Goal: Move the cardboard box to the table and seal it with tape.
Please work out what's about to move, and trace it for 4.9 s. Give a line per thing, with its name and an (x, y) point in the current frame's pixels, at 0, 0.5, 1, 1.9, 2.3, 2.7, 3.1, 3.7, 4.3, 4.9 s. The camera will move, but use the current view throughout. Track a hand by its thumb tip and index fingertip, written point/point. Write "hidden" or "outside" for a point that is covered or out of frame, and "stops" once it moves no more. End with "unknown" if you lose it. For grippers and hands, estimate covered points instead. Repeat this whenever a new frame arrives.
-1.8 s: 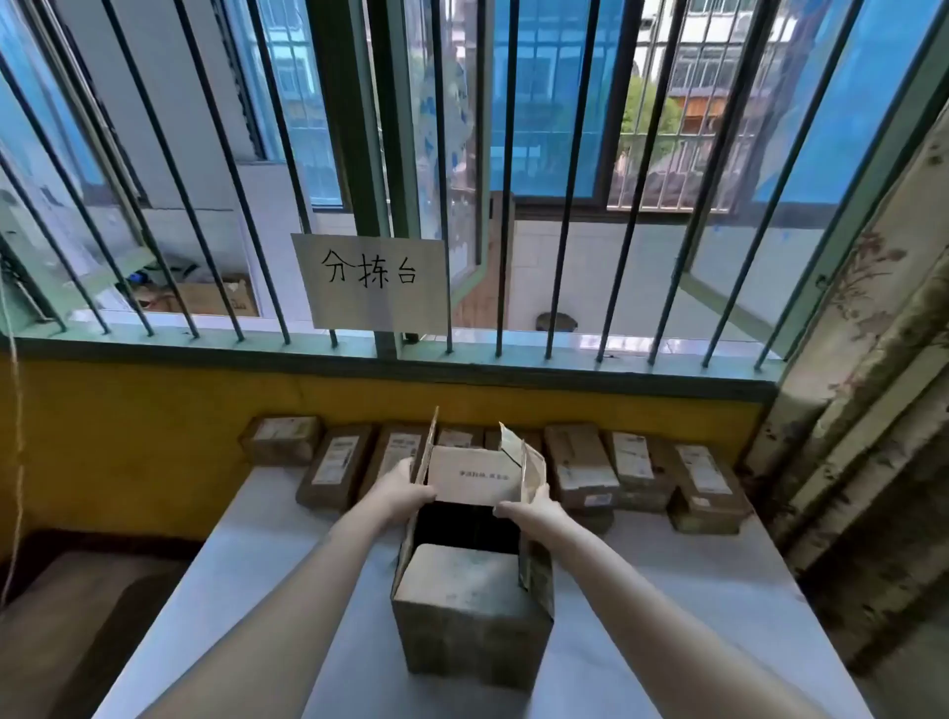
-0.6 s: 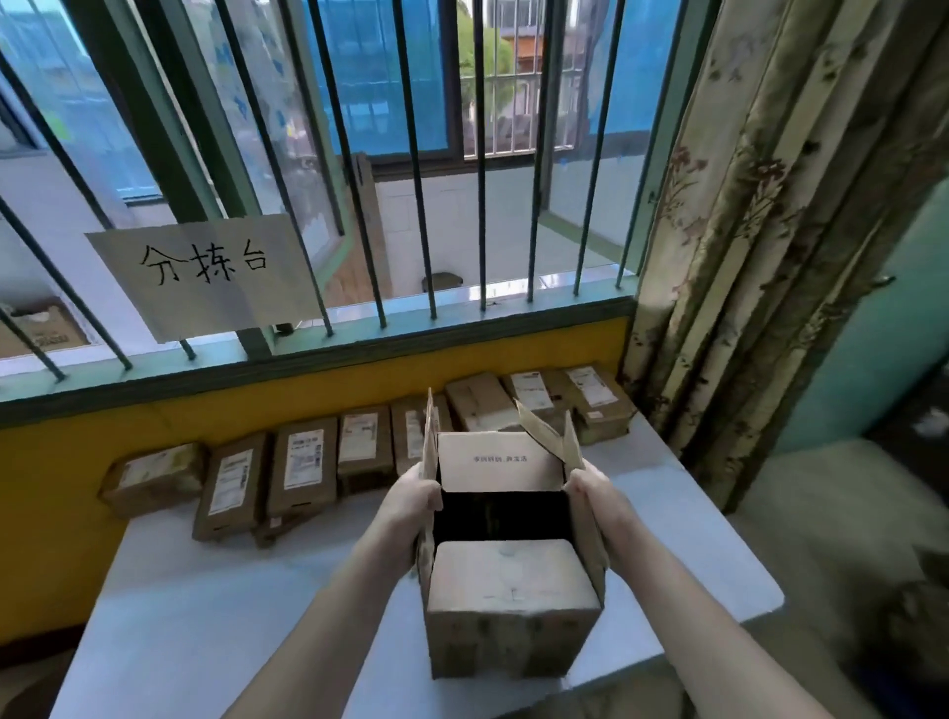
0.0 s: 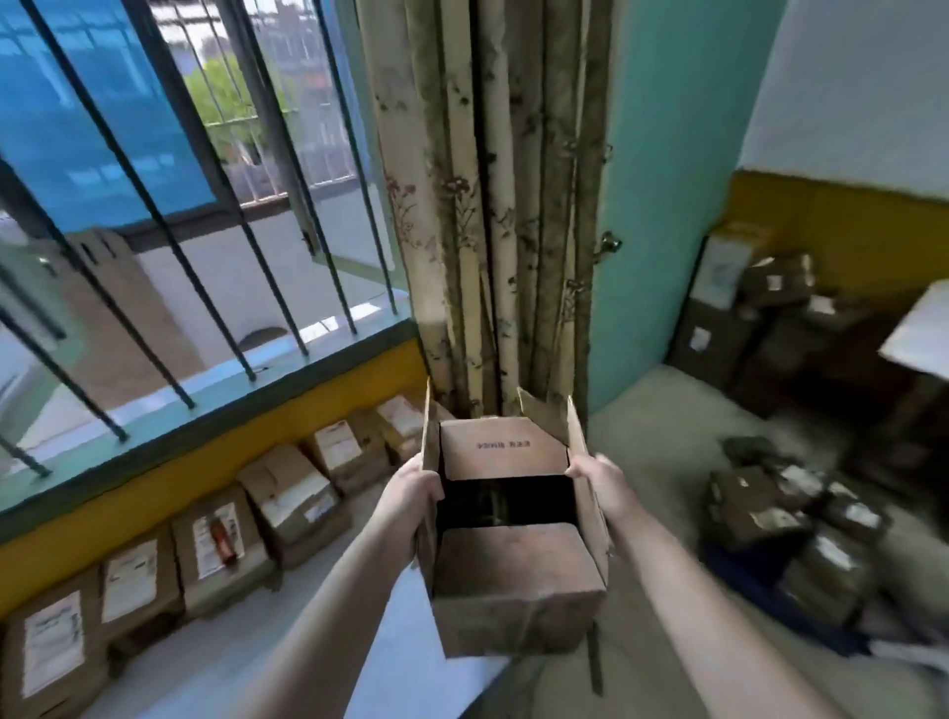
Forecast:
large open brown cardboard box: (512, 537) (668, 522) (840, 579) outside outside outside outside outside outside outside
left hand: (441, 499)/(459, 465) (660, 444)/(686, 418) (869, 449)/(866, 438) outside outside outside outside outside outside outside
right hand: (567, 465)/(564, 464) (797, 470)/(797, 474) outside outside outside outside outside outside outside outside

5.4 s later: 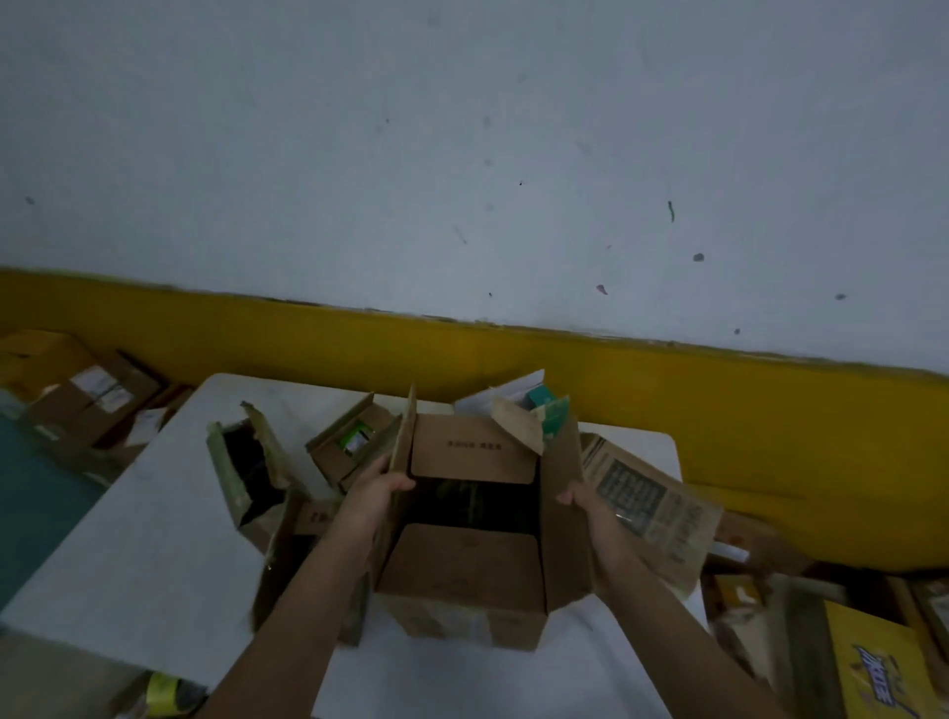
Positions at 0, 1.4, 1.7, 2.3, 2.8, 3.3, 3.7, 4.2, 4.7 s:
large open brown cardboard box: (472, 534) (482, 533) (512, 528) stops
yellow roll of packing tape: (173, 694) (173, 694) (173, 694) (173, 694) (173, 694) (173, 694) (173, 694) outside (133, 702)
left hand: (416, 480)/(410, 454) (416, 481)/(412, 465) (300, 474)/(322, 468) (148, 616)/(169, 602) (104, 654)/(98, 661) (126, 687)/(120, 695) (132, 664)/(136, 663) (157, 671)/(166, 672) (132, 639)/(139, 647)
right hand: (554, 497)/(546, 493) (506, 465)/(528, 433) (371, 470)/(388, 410) (205, 651)/(200, 594) (160, 636)/(175, 597) (155, 659)/(171, 623) (147, 630)/(159, 605) (179, 626)/(181, 627) (148, 636)/(134, 661)

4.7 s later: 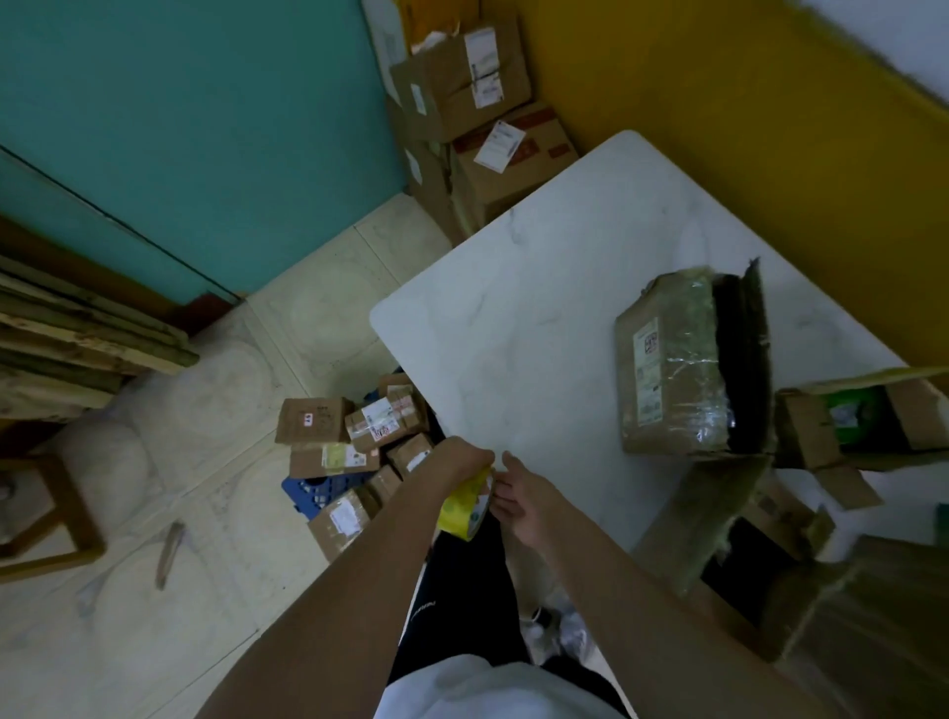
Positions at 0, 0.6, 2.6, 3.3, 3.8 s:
large open brown cardboard box: (867, 630) (867, 630) (942, 671) outside outside
yellow roll of packing tape: (466, 504) (534, 456) hidden hidden outside
left hand: (487, 455)/(481, 455) (590, 409)/(577, 425) outside outside outside
right hand: (500, 462)/(489, 486) (595, 396)/(586, 398) unknown

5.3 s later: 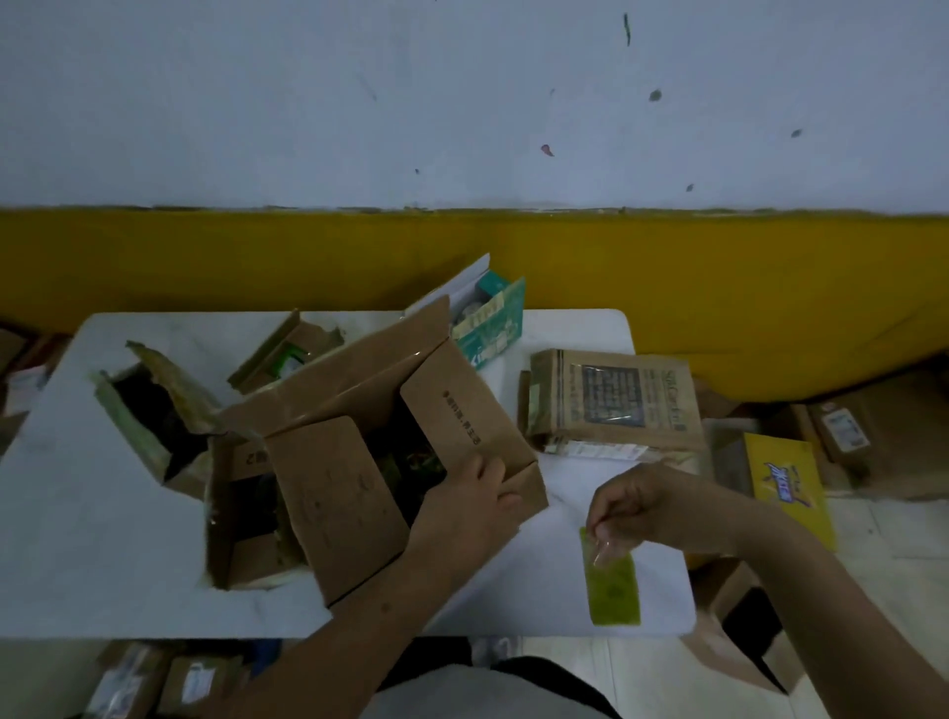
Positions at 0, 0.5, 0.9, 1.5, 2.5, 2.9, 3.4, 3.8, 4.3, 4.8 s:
large open brown cardboard box: (389, 467) (403, 476) stops
yellow roll of packing tape: (611, 586) (614, 612) (555, 592) (562, 568) (578, 612) (578, 615) (577, 619) (597, 658) (578, 633) (577, 633)
left hand: (517, 498)/(504, 490) (505, 510)/(485, 504) (530, 559)/(531, 551) (558, 533)/(553, 528) (583, 575)/(570, 571) (584, 583)/(567, 575) (582, 586)/(567, 577) (594, 614)/(600, 614) (579, 579)/(551, 595) (575, 586)/(549, 570)
right hand: (594, 530)/(589, 537) (556, 561)/(552, 568) (471, 495)/(465, 498) (471, 470)/(459, 475) (474, 484)/(462, 486) (477, 505)/(472, 497) (477, 516)/(503, 505) (488, 517)/(480, 507) (489, 515)/(481, 506) (539, 499)/(553, 507)

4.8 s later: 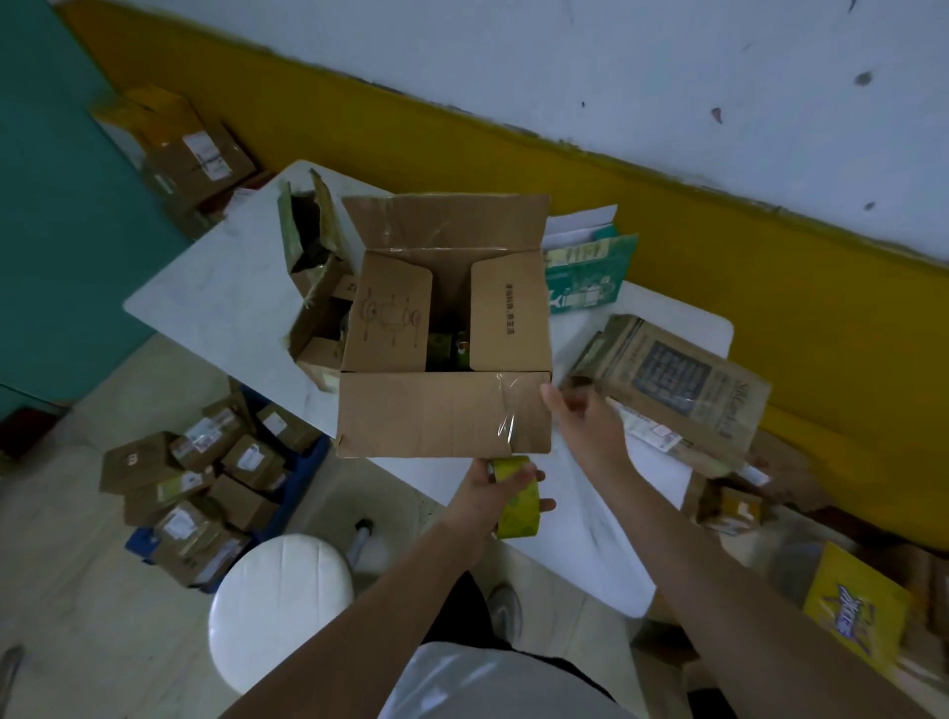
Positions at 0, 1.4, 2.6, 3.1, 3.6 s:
large open brown cardboard box: (446, 329) (440, 310) (452, 332) (452, 331) (450, 323)
yellow roll of packing tape: (516, 497) (511, 412) (476, 461) (482, 450) (475, 445)
left hand: (534, 465)/(522, 451) (527, 377)/(527, 363) (475, 396)/(461, 407) (475, 393)/(469, 406) (416, 368)/(431, 388)
right hand: (541, 386)/(552, 409) (486, 345)/(474, 347) (500, 318)/(512, 340) (472, 360)/(500, 313) (458, 363)/(469, 315)

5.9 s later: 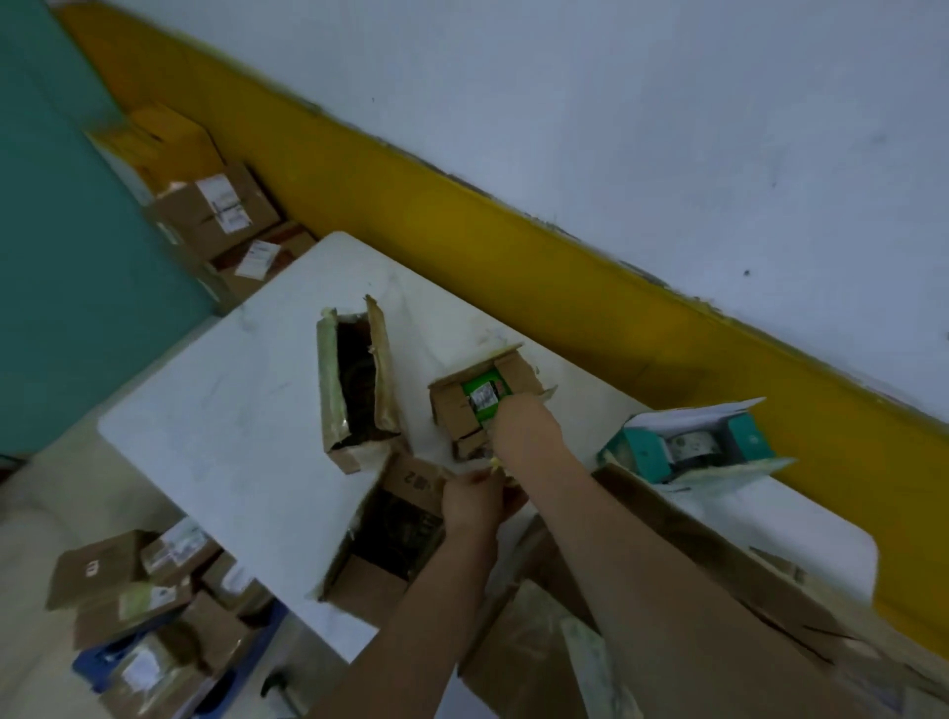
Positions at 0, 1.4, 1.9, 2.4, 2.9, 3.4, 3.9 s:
yellow-handled scissors: (497, 465) outside outside outside outside outside outside
left hand: (500, 479)/(515, 483) outside outside outside outside outside outside
right hand: (503, 423)/(505, 419) outside outside outside outside outside outside

